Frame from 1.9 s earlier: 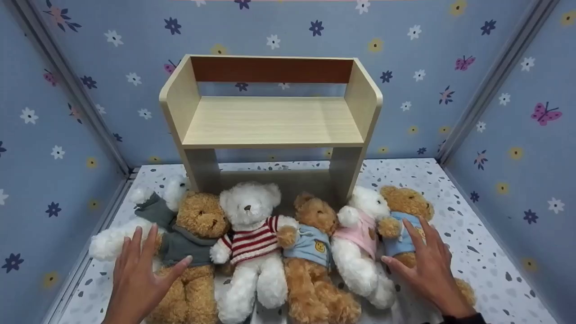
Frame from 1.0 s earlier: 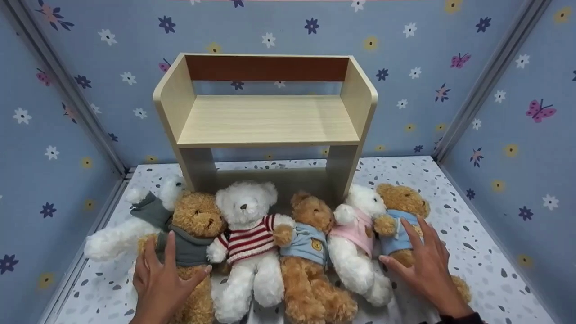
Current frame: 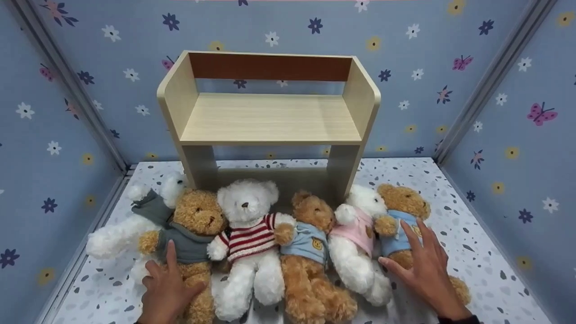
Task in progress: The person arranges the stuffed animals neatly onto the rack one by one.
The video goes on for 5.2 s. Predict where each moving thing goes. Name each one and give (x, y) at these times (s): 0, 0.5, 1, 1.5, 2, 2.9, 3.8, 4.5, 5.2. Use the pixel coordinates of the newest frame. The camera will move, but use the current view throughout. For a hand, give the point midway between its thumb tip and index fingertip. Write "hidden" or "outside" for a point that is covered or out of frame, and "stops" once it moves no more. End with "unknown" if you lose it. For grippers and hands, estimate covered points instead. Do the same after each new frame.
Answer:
brown teddy bear in dark green sweater: (187, 245) (187, 245) (188, 244) (188, 244) (187, 245) (183, 241) (182, 225) (273, 233) (301, 232)
left hand: (183, 256) (185, 255) (185, 255) (185, 254) (185, 256) (175, 249) (170, 233) (254, 236) (285, 237)
right hand: (385, 236) (382, 236) (373, 240) (363, 250) (359, 260) (361, 258) (365, 239) (323, 227) (319, 219)

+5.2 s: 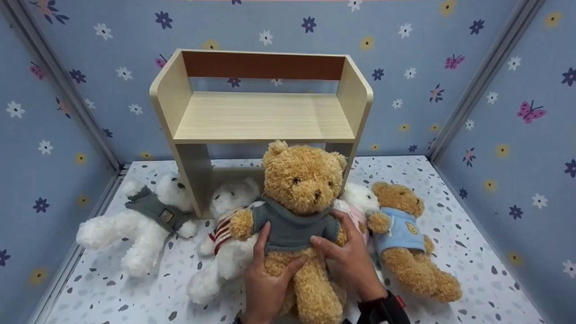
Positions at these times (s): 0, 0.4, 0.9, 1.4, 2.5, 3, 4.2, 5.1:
brown teddy bear in dark green sweater: (295, 229) (307, 235) (312, 236) stops
white teddy bear in red striped sweater: (225, 236) (225, 236) (225, 236) (235, 229) (235, 229) (231, 232) (169, 236) (137, 226)
left hand: (279, 235) (289, 239) (249, 223) (212, 253) (222, 260) (204, 256) (130, 272) (108, 265)
right hand: (313, 217) (320, 223) (334, 229) (339, 225) (336, 225) stops

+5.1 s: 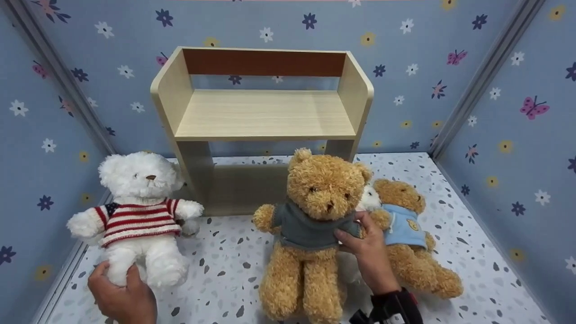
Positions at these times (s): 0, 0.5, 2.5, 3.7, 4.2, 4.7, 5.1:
white teddy bear in red striped sweater: (140, 222) (152, 218) (181, 234) (181, 234) (181, 234) (184, 230) (182, 248)
left hand: (111, 261) (126, 251) unknown

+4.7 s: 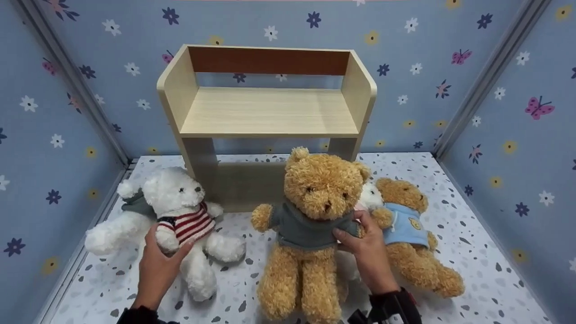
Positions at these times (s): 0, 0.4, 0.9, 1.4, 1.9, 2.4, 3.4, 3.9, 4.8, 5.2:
brown teddy bear in dark green sweater: (308, 231) (312, 231) (311, 231) (308, 226) (293, 221) (280, 220) (271, 210) (297, 220) (273, 208) (256, 198)
white teddy bear in red striped sweater: (187, 226) (185, 243) (203, 244) (213, 229) stops
left hand: (164, 227) (144, 244) (166, 233) (183, 225) (272, 219) (269, 203) (260, 197) (271, 215) (246, 215) (228, 208)
right hand: (331, 223) (335, 222) (333, 222) (331, 217) (313, 209) (300, 209) (304, 223) (322, 207) (331, 207) (327, 235)

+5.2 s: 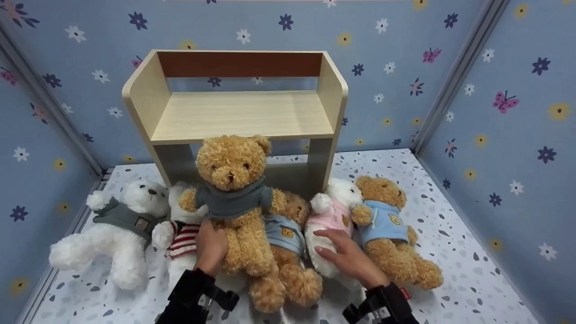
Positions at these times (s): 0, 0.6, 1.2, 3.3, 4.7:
brown teddy bear in dark green sweater: (236, 203) (237, 185) (247, 166) (253, 164) (245, 168)
left hand: (207, 215) (217, 199) (220, 181) (235, 189) (177, 247)
right hand: (308, 236) (307, 243) (306, 244) (302, 246) (289, 250)

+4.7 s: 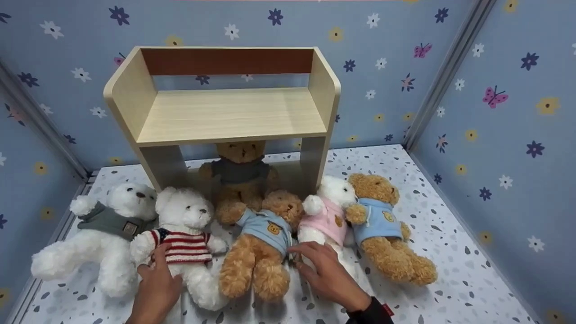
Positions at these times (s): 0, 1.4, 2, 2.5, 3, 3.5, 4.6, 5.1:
brown teddy bear in pale blue hoodie: (266, 234) (266, 228) (267, 238) (264, 225) (269, 201) (268, 202) (277, 171) (280, 165)
right hand: (284, 254) (273, 268) (269, 279) (307, 237) (306, 244) stops

